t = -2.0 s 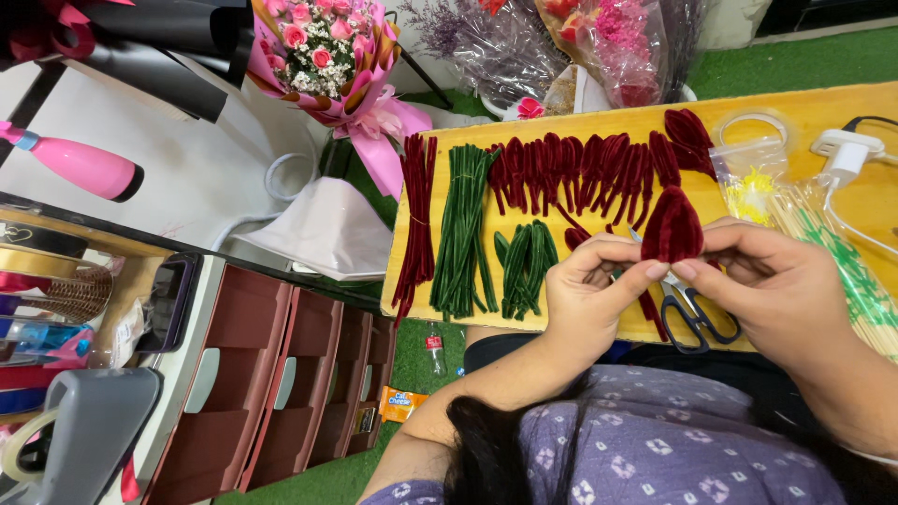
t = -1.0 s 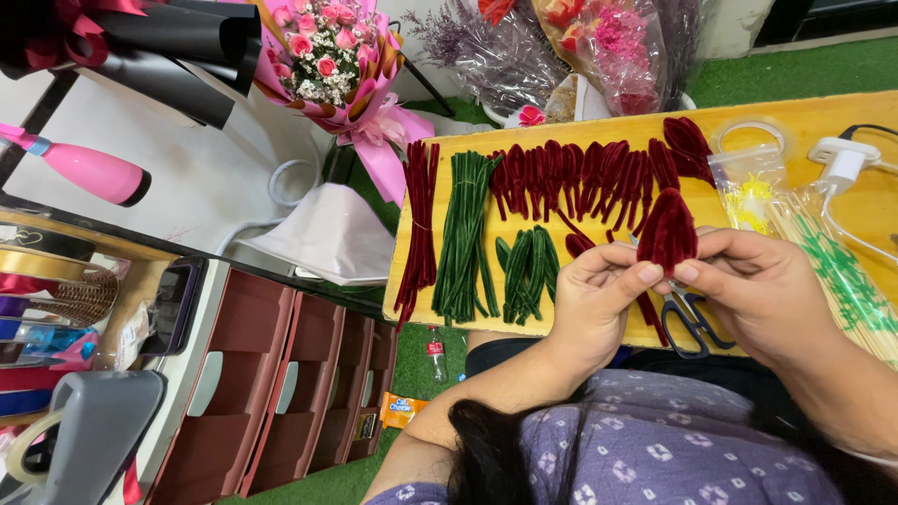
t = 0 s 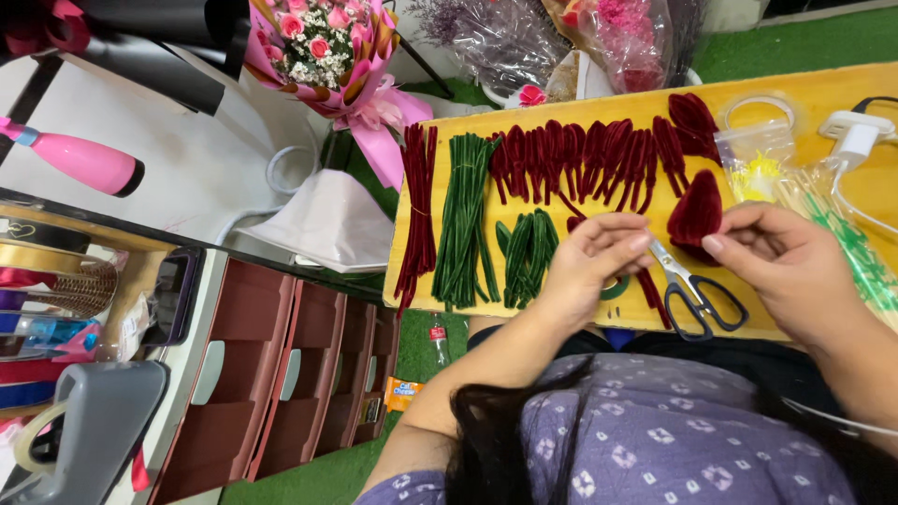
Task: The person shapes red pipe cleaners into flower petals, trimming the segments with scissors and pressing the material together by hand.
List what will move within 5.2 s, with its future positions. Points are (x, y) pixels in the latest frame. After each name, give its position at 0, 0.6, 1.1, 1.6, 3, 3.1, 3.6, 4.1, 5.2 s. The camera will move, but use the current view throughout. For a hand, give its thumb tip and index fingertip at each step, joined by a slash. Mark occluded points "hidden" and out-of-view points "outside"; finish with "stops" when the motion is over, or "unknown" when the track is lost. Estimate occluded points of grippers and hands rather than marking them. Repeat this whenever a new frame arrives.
red pipe cleaner petal: (575, 224) (589, 235) (597, 233) (648, 273) (657, 247) (657, 247) (639, 239) (631, 241) (637, 246)
left hand: (643, 244)/(643, 223) (570, 232)/(579, 218) (587, 235)/(592, 226) (647, 278)/(658, 260) (658, 231)/(660, 227) (656, 237)/(658, 224) (636, 229)/(637, 215) (621, 231)/(630, 215) (639, 249)/(650, 234)
right hand: (711, 246)/(718, 229) (708, 270)/(708, 270) (688, 289)/(687, 277) (693, 304)/(675, 277) (678, 279)/(658, 264) (669, 268)/(653, 261) (647, 265)/(637, 243) (645, 271)/(646, 231) (653, 257)/(651, 241)

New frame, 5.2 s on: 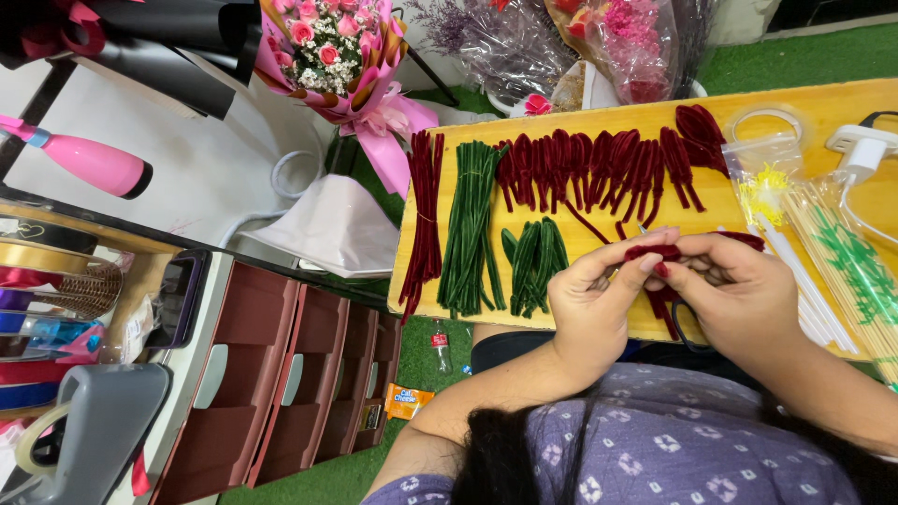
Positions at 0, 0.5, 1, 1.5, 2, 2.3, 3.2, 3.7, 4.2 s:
red pipe cleaner petal: (652, 255) (644, 244) (674, 227) (679, 229) (673, 231) (673, 229) (703, 269) (694, 251) (681, 262)
left hand: (653, 259)/(663, 244) (633, 232)/(639, 217) (659, 259)/(650, 229) (652, 252)/(649, 235) (645, 246)/(648, 227) (656, 257)/(651, 221) (677, 283)/(692, 251) (659, 270)/(688, 249) (668, 283)/(660, 258)
right hand: (665, 267)/(662, 250) (661, 284)/(662, 243) (679, 263)/(687, 242) (669, 256)/(700, 252) (676, 257)/(683, 243) (682, 264)/(695, 249) (737, 250)/(733, 244) (730, 259)/(717, 229) (695, 266)/(702, 259)

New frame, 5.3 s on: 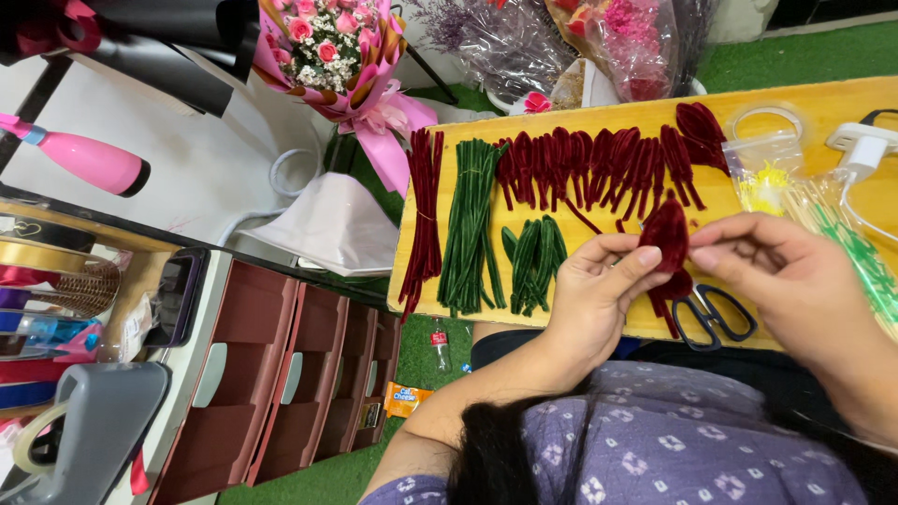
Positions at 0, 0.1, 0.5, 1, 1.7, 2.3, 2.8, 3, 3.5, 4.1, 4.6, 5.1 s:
red pipe cleaner petal: (664, 237) (658, 230) (677, 239) (682, 239) (682, 236) (685, 234) (685, 233) (690, 237) (691, 242) (687, 242) (687, 232) (686, 233)
left hand: (649, 257)/(639, 243) (645, 253)/(633, 240) (660, 268)/(654, 256) (667, 274)/(657, 261) (668, 272)/(657, 260) (670, 269)/(662, 259) (666, 268)/(660, 255) (669, 272)/(664, 262) (667, 277)/(663, 265) (669, 276)/(664, 268) (668, 268)/(660, 257) (663, 270)/(660, 260)
right hand: (697, 259)/(693, 240) (675, 281)/(682, 249) (688, 276)/(696, 263) (692, 274)/(700, 249) (697, 270)/(702, 251) (699, 262)/(703, 256) (704, 280)/(707, 256) (703, 278)/(708, 263) (697, 293)/(705, 271) (698, 282)/(708, 267) (692, 271)/(702, 259) (701, 277)/(701, 265)

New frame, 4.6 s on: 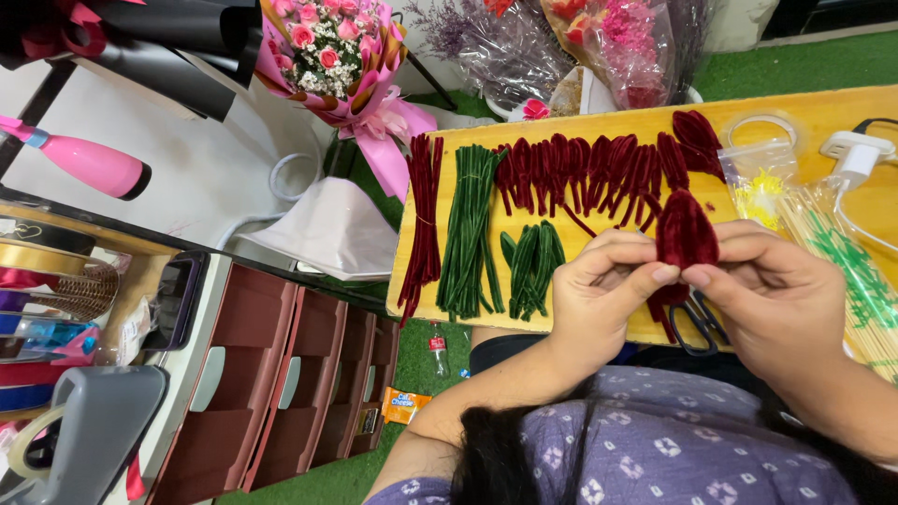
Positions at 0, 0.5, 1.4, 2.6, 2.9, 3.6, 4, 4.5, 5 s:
red pipe cleaner petal: (686, 236) (685, 237) (698, 272) (666, 231) (677, 235) (704, 248) (704, 252) (675, 237) (713, 247)
left hand: (667, 271)/(659, 260) (662, 273)/(660, 263) (671, 298)/(673, 287) (653, 264)/(644, 242) (651, 263)/(645, 244) (670, 272)/(665, 252) (669, 274)/(663, 254) (652, 263)/(641, 239) (670, 288)/(668, 272)
right hand: (690, 275)/(700, 262) (699, 280)/(700, 268) (716, 305)/(722, 295) (701, 258)/(723, 236) (691, 274)/(703, 257) (695, 292)/(703, 252) (691, 291)/(705, 254) (692, 278)/(714, 219) (720, 262)/(736, 235)

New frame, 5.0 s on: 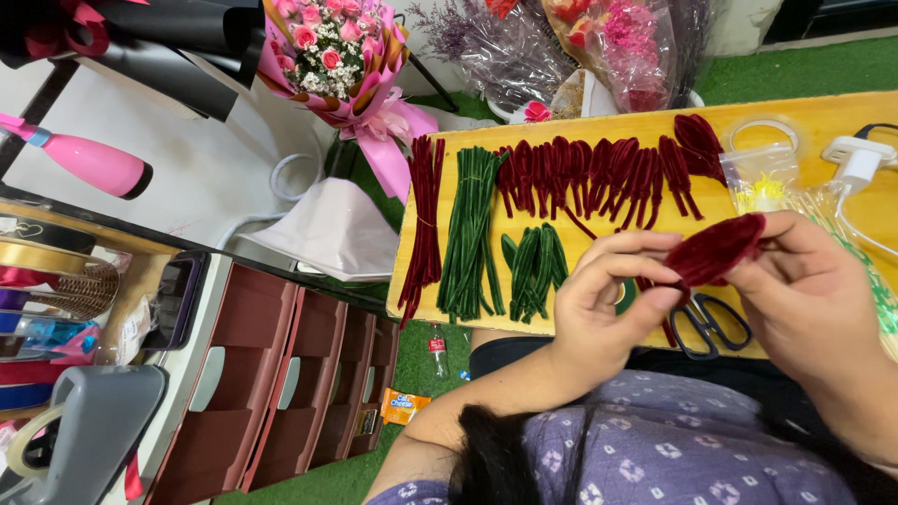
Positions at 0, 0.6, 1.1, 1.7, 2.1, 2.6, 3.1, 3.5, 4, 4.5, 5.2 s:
red pipe cleaner petal: (714, 250) (672, 253) (681, 242) (683, 243) (681, 248) (694, 258) (696, 254) (695, 251) (695, 243) (698, 253) (683, 244)
right hand: (721, 264)/(737, 238) (714, 278)/(706, 249) (693, 275)/(701, 257) (695, 282)/(701, 261) (699, 292)/(700, 267) (712, 303)/(707, 280) (700, 298)/(700, 266) (711, 295)/(705, 273) (706, 280)/(703, 278) (711, 305)/(708, 255) (709, 301)/(715, 264)

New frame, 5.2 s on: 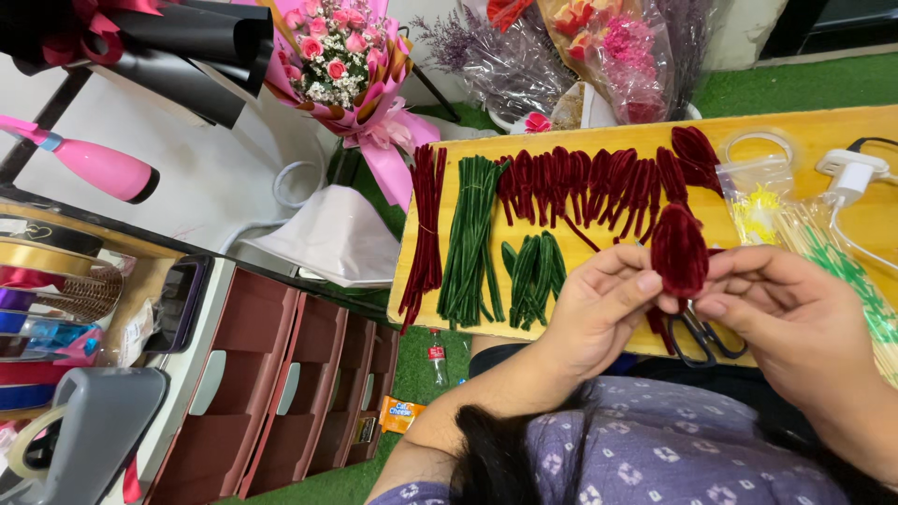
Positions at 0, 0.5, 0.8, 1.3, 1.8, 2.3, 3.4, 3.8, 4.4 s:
red pipe cleaner petal: (679, 251) (683, 251) (683, 253) (687, 247) (683, 250) (679, 254) (696, 292) (698, 278) (680, 276)
left hand: (656, 283)/(661, 269) (658, 283)/(665, 271) (661, 284)/(658, 275) (672, 288)/(661, 270) (661, 287)/(663, 268) (665, 294)/(669, 277) (658, 314)/(684, 301) (662, 311)/(671, 263) (673, 315)/(662, 267)
right hand: (705, 308)/(711, 271) (698, 304)/(723, 294) (702, 300)/(714, 270) (700, 286)/(708, 276) (705, 294)/(704, 278) (703, 288)/(697, 277) (718, 301)/(716, 282) (713, 285)/(717, 277) (721, 280)/(713, 266)

